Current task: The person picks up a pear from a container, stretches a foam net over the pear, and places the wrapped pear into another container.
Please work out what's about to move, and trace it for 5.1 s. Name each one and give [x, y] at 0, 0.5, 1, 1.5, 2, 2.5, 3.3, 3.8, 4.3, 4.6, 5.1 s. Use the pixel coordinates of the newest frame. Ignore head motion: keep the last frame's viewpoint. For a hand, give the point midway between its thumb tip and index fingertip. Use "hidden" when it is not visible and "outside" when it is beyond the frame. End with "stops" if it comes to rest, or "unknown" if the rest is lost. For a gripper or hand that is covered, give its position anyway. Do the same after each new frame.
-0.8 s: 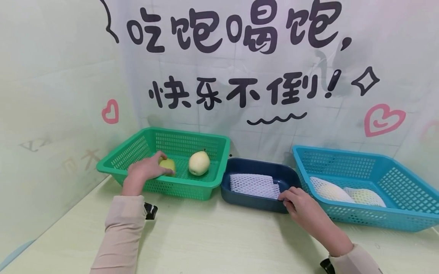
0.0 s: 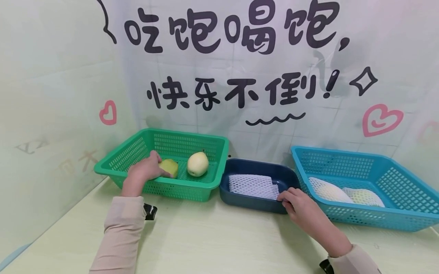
large green pear: [168, 168] [169, 169] [170, 169] [172, 169] [173, 170] [172, 170] [173, 159] [191, 151] [241, 179] [260, 208] [264, 227]
left hand: [161, 169] [163, 167] [164, 166] [165, 168] [165, 169] [165, 169] [166, 151] [184, 146] [233, 176] [252, 205] [254, 224]

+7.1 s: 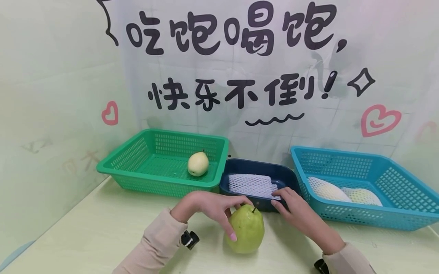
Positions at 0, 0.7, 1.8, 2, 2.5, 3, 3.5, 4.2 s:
white foam net sleeve: [250, 185] [250, 185] [253, 183] [260, 184] [274, 170] [277, 174] hidden hidden
right hand: [265, 198] [259, 193] [264, 183] [269, 179] [288, 167] [299, 170] [285, 181] [282, 183]

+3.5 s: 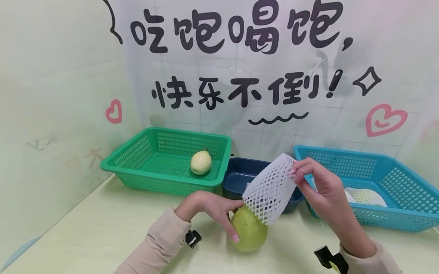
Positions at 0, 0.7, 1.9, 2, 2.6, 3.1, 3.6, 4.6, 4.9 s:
white foam net sleeve: [270, 190] [271, 190] [258, 199] [257, 200] [260, 202] [260, 205] [254, 211] [252, 213] [251, 215]
left hand: [239, 220] [239, 220] [239, 228] [240, 228] [237, 226] [236, 226] [233, 227] [237, 217] [244, 213]
right hand: [289, 180] [286, 182] [265, 197] [262, 199] [271, 197] [270, 198] [257, 206] [262, 197] [256, 220]

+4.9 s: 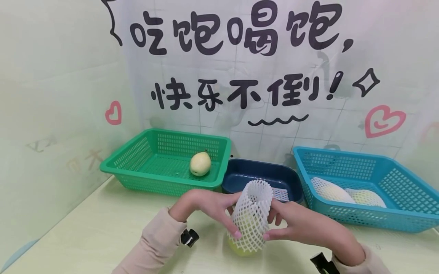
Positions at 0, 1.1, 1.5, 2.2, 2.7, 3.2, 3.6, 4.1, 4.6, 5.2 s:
white foam net sleeve: [251, 217] [250, 225] [249, 224] [250, 226] [249, 228] [249, 229] [248, 229] [248, 229] [250, 225] [250, 224]
left hand: [243, 215] [236, 229] [236, 228] [236, 227] [237, 227] stops
right hand: [256, 222] [258, 241] [257, 239] [248, 221] [248, 224] [249, 226] [249, 225] [250, 224] [252, 216] [249, 213]

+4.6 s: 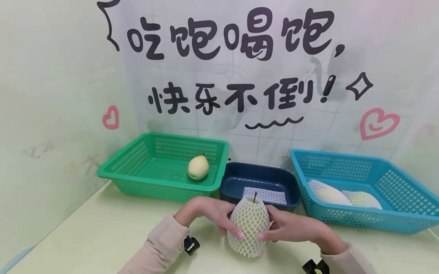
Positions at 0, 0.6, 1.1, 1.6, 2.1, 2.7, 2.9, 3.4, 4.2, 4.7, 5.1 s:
large green pear: [248, 228] [248, 227] [248, 228] [247, 229] [245, 228] [261, 204] [276, 192] [323, 166] [352, 169] [347, 173] [348, 179]
white foam net sleeve: [248, 228] [248, 225] [248, 229] [247, 230] [245, 227] [261, 204] [276, 191] hidden [354, 165] [348, 171] [351, 174]
left hand: [237, 231] [236, 233] [223, 201] [204, 192] stops
right hand: [250, 219] [247, 216] [246, 219] [244, 220] [242, 220] [258, 198] [272, 187] [323, 162] [348, 169] [348, 174] [331, 184]

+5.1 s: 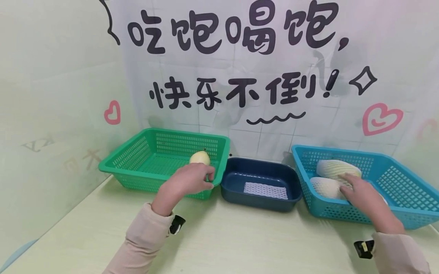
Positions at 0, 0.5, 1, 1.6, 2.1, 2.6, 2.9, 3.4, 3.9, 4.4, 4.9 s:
left hand: [205, 186] [205, 186] [205, 186] [205, 186] [205, 186] [205, 186] [205, 186] [205, 186] [204, 174] [196, 162] [195, 160]
right hand: [332, 180] [330, 183] [331, 181] [326, 176] [315, 174] [292, 179] [281, 185] [271, 198] stops

